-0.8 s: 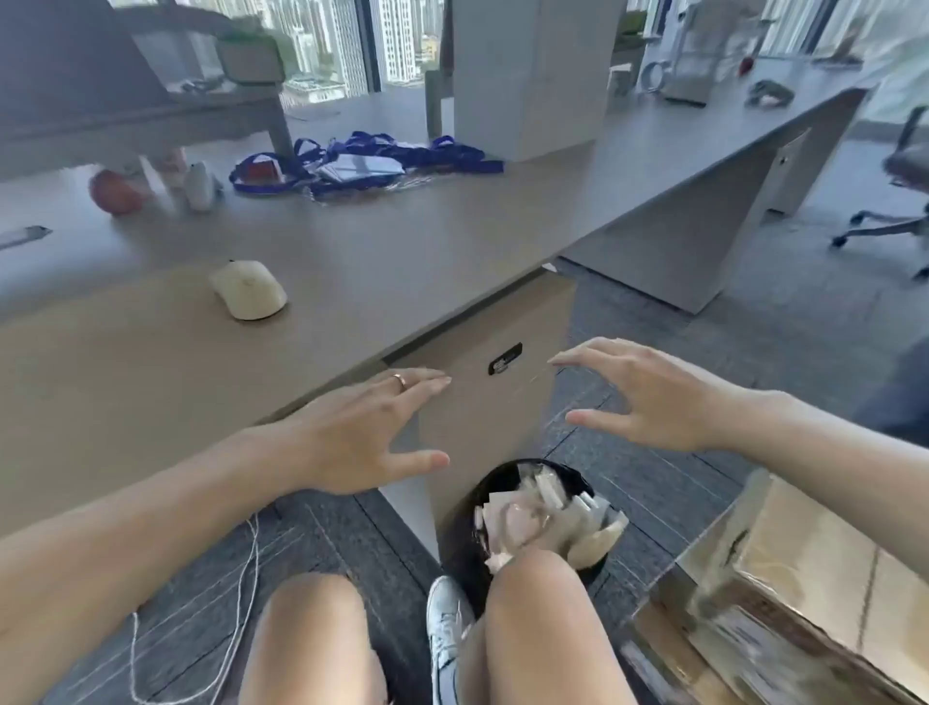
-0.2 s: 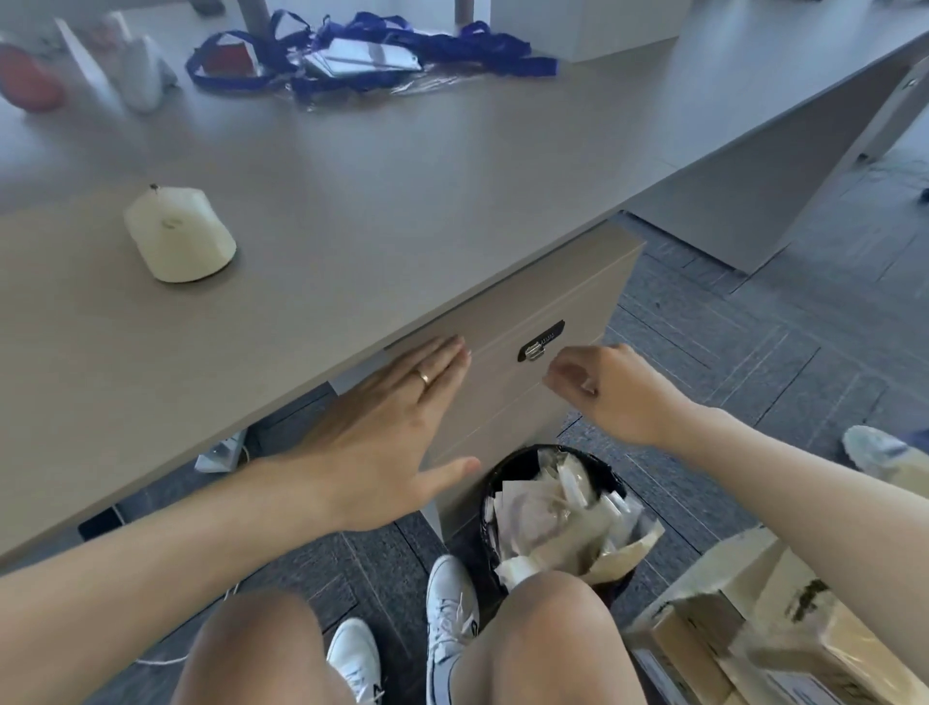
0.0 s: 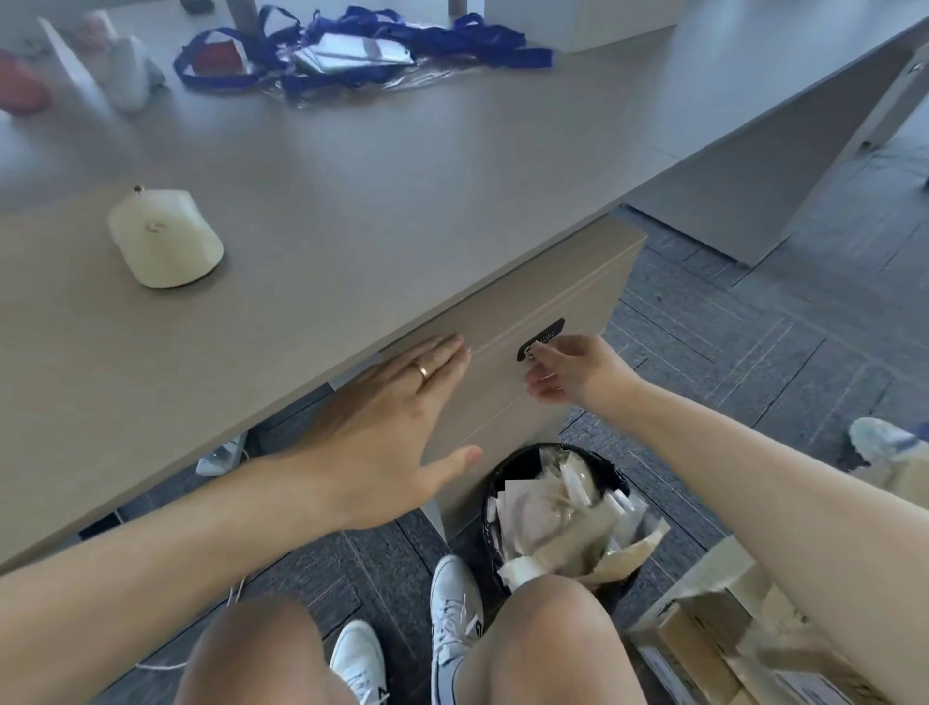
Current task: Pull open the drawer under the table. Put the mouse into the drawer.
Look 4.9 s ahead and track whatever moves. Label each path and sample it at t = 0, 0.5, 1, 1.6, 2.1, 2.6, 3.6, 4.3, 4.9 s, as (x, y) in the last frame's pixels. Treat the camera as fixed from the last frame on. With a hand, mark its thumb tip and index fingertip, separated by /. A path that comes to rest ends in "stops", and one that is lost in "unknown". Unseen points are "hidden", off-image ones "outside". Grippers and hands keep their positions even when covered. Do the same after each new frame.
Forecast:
light wooden drawer: (528, 353) (546, 368) (695, 495) (776, 574) (774, 571) (743, 570) stops
cream computer mouse: (165, 237) (165, 237) (165, 237) (165, 237) (165, 237) (165, 237) (120, 223) (499, 228) (669, 364)
left hand: (485, 436)/(471, 324) (494, 445)/(475, 330) (513, 467)/(477, 340) (518, 473)/(475, 343) (513, 470)/(472, 343) (514, 478)/(521, 319) outside (243, 426)/(220, 305) (508, 407)/(475, 323)
right hand: (533, 347)/(531, 371) (560, 364)/(548, 375) (715, 494)/(694, 512) (804, 574)/(781, 588) (797, 567)/(773, 581) (874, 480)/(881, 509) (69, 256)/(87, 184) (504, 266)/(472, 203) (670, 395)/(642, 334)

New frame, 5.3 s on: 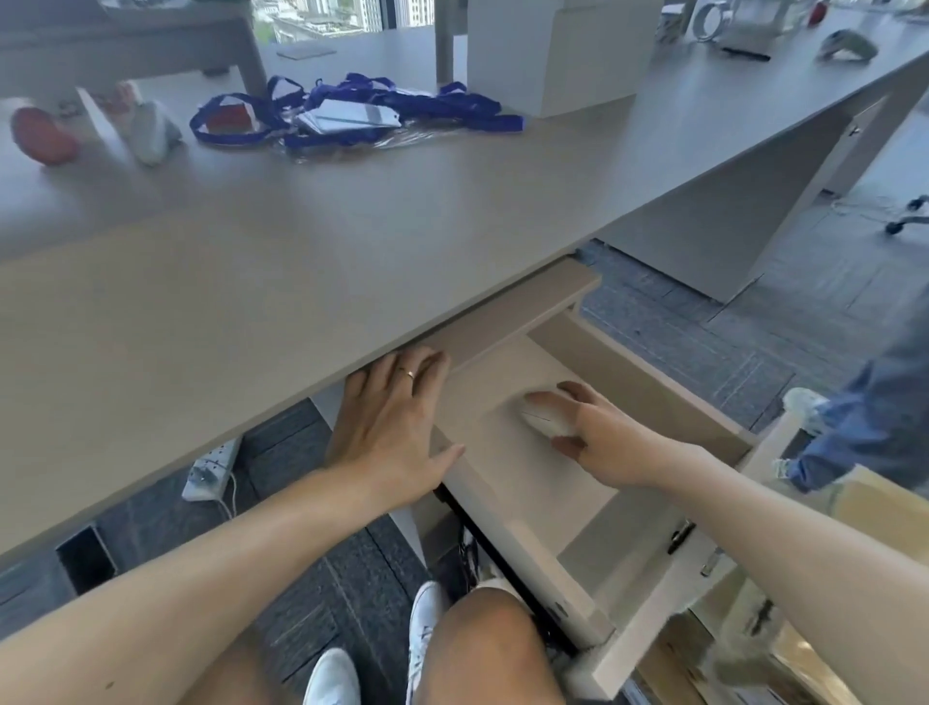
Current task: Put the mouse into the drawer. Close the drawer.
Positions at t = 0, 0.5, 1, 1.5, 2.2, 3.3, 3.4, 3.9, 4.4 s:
light wooden drawer: (682, 564) (682, 564) (682, 564) (708, 590) (589, 482) (492, 381) stops
cream computer mouse: (553, 416) (540, 429) (556, 444) (556, 444) (556, 444) hidden hidden hidden hidden
left hand: (469, 442)/(442, 349) (473, 441)/(440, 353) (477, 440)/(443, 347) (487, 462)/(437, 353) (491, 441)/(441, 363) (407, 415)/(436, 366) stops
right hand: (559, 441)/(532, 396) (547, 459)/(520, 413) (596, 423)/(597, 351) (723, 492)/(720, 476) (619, 406)/(643, 392) (526, 350)/(552, 327) (526, 355)/(554, 328) (523, 354)/(552, 325) (609, 356)/(645, 324)

